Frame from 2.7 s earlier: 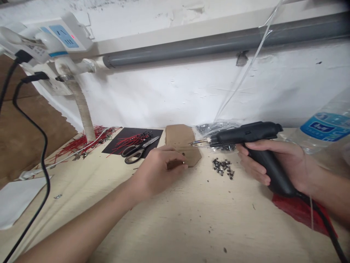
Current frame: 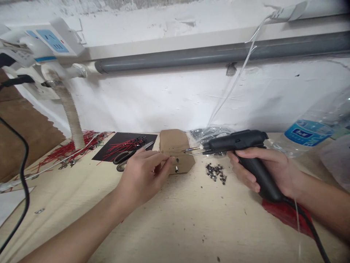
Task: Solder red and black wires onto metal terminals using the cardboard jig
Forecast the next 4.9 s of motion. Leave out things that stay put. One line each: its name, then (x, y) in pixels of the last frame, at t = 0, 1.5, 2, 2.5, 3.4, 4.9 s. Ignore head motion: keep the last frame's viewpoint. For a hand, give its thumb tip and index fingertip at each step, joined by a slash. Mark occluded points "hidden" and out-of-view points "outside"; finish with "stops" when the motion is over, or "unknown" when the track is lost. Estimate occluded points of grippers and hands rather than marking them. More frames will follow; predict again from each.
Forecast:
short red wire: hidden hidden hidden (144, 189) (168, 173) (171, 173)

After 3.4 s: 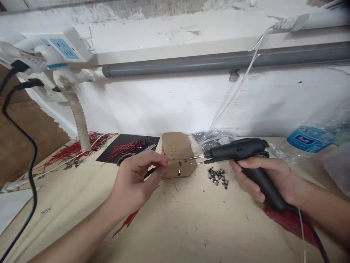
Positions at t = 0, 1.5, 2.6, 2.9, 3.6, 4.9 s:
short red wire: (171, 176) (174, 176) (176, 180) (177, 180) (179, 182) (179, 183)
left hand: (166, 166)/(173, 164) (167, 167)/(173, 165) (169, 170)/(177, 168) (170, 171)/(178, 168) (171, 174)/(180, 171) (171, 175)/(181, 172)

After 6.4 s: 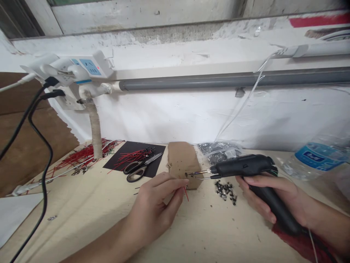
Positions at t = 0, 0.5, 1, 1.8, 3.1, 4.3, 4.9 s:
short red wire: (186, 193) (181, 181) (169, 166) (169, 168) (172, 170) (174, 168) (179, 176)
left hand: (181, 188)/(193, 185) (179, 183)/(189, 180) (176, 172)/(174, 160) (174, 172)/(172, 176) (172, 171)/(172, 175) (175, 175)/(177, 178) (179, 180)/(177, 191)

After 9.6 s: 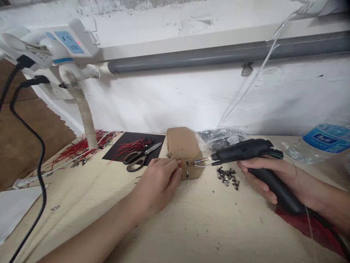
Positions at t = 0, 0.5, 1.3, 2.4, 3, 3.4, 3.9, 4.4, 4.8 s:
right hand: (240, 160)/(248, 175) (244, 159)/(249, 173) (241, 159)/(247, 174) (245, 160)/(247, 173) (244, 161)/(251, 174) (242, 160)/(258, 179) (240, 160)/(258, 180) (240, 160)/(248, 177) (244, 160)/(251, 177)

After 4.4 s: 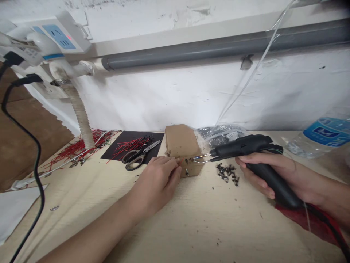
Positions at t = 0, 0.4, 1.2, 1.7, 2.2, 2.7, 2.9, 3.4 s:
right hand: (240, 156)/(248, 173) (243, 156)/(251, 173) (239, 158)/(255, 177) (239, 159)/(262, 182) (245, 157)/(248, 168) (243, 157)/(248, 170) stops

